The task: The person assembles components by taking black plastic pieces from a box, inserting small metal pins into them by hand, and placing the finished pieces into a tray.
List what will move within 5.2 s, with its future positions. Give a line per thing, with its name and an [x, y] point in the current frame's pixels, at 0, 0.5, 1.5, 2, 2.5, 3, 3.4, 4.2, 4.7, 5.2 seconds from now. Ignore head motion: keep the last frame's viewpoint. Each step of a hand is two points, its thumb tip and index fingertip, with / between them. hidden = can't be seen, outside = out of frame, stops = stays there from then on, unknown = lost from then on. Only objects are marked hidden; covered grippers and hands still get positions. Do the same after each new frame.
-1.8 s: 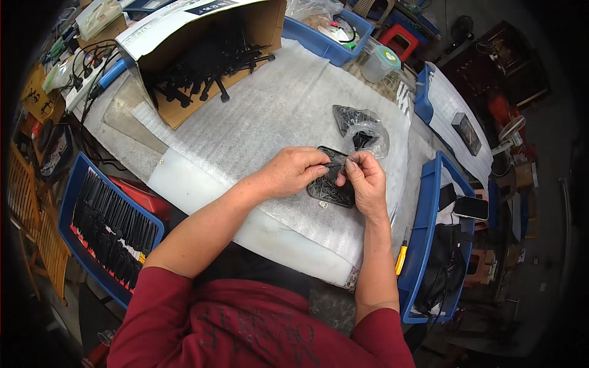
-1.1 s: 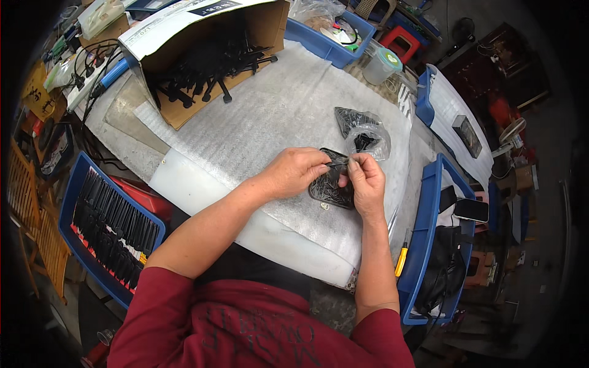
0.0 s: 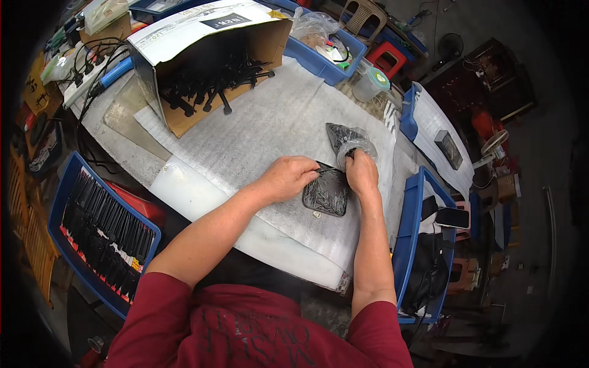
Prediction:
black plastic stick: [320, 170] [321, 171] [327, 182] [324, 185] stops
left hand: [316, 174]/[316, 167] [318, 174]/[318, 171] [323, 187]/[322, 182] [322, 190]/[322, 183] stops
right hand: [349, 158]/[355, 158] [359, 162]/[359, 164] [345, 179]/[344, 176] [336, 181]/[335, 183] stops

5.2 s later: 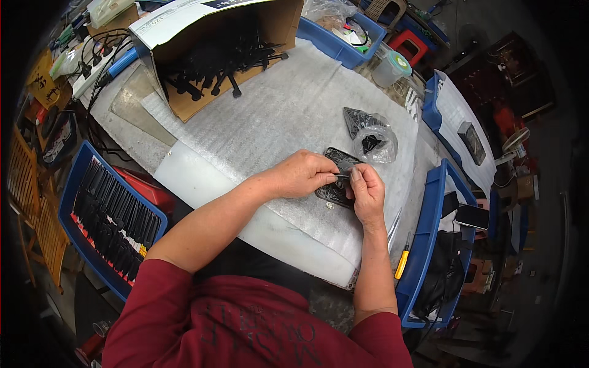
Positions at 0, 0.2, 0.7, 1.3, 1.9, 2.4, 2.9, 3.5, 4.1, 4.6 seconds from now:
black plastic stick: [338, 175] [337, 175] [338, 175] [343, 173] [355, 167] [349, 169] [224, 203] [136, 204] hidden hidden
left hand: [334, 180]/[335, 173] [334, 180]/[335, 174] [334, 177]/[336, 171] [337, 178]/[338, 172] [347, 177]/[343, 174] [334, 178]/[331, 177] [219, 212]/[217, 200] [139, 215]/[136, 208] [139, 207]/[136, 202] [215, 117]/[217, 106]
right hand: [350, 171]/[348, 176] [347, 173]/[345, 177] [346, 174]/[346, 180] [351, 170]/[352, 178] [364, 164]/[364, 171] [360, 159]/[360, 165] [375, 160]/[364, 159] [374, 162]/[366, 160] [374, 164]/[367, 162] [359, 170]/[352, 171]

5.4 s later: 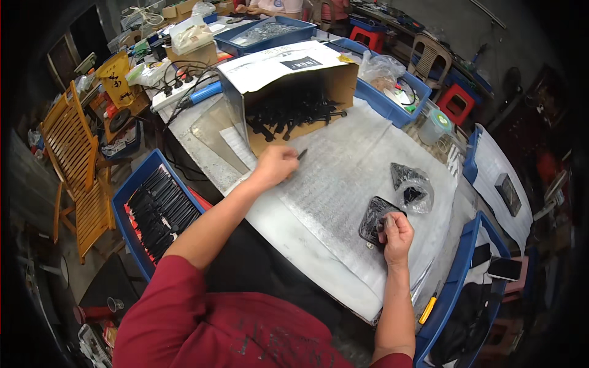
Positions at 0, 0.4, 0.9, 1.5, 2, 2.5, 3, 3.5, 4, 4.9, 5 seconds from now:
black plastic stick: [301, 155] [347, 220] [383, 214] [376, 193] [378, 194] [378, 195] [378, 196] [380, 199] [382, 210] stops
left hand: [295, 162]/[296, 158] [329, 225]/[336, 219] [376, 219]/[379, 218] [375, 197]/[378, 197] [375, 198]/[378, 198] [375, 200]/[378, 198] [376, 200]/[379, 200] [375, 204]/[379, 204] [377, 213]/[380, 212] stops
right hand: [388, 216]/[384, 219] [381, 214]/[377, 206] [396, 211]/[394, 208] [420, 207]/[418, 206] [409, 201]/[412, 200] [392, 229]/[395, 227] [391, 227]/[393, 226] [399, 217]/[398, 215] [402, 209]/[399, 208] stops

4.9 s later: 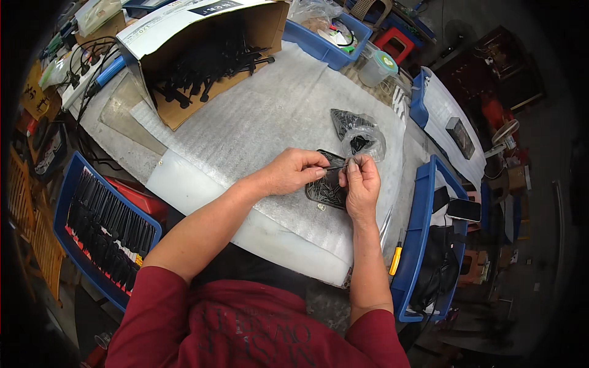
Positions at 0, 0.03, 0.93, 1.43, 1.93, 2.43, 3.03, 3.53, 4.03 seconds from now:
black plastic stick: [329, 168] [330, 168] [327, 161] [326, 160] [327, 161] [324, 156] [322, 151] [327, 161] [322, 164]
left hand: [323, 173]/[327, 170] [323, 172]/[327, 170] [323, 166]/[327, 164] [321, 167]/[324, 165] [321, 167]/[325, 164] [326, 163]/[330, 159] [322, 159]/[326, 155] [322, 171]/[325, 164] [323, 173]/[326, 167]
right hand: [352, 160]/[350, 160] [352, 160]/[350, 160] [370, 149]/[370, 143] [355, 144]/[359, 142] [365, 144]/[368, 145] [344, 157]/[344, 153] [341, 163]/[337, 156] [357, 155]/[355, 154] [344, 160]/[343, 159]

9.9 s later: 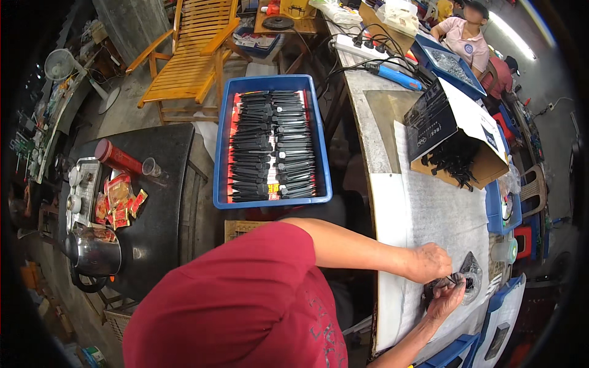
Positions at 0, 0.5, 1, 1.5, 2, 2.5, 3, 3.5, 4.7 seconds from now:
black plastic stick: [451, 279] [324, 169] [302, 177] hidden hidden hidden hidden hidden hidden
black plastic stick: hidden hidden hidden hidden hidden [436, 170] [436, 270] [449, 273] [447, 275]
left hand: [436, 274]/[438, 272] [316, 175]/[323, 169] [294, 186]/[298, 179] [332, 179]/[337, 171] [434, 179]/[434, 173] [430, 170]/[427, 166] [432, 266]/[435, 260] [448, 275]/[448, 276] [445, 273]/[445, 274]
right hand: [464, 279]/[457, 279] [466, 286]/[464, 280] [462, 284]/[459, 281] [459, 285]/[457, 281] [456, 282]/[452, 279] [454, 281]/[450, 279] [451, 276]/[451, 272] [454, 291]/[453, 288] [447, 291]/[449, 290]

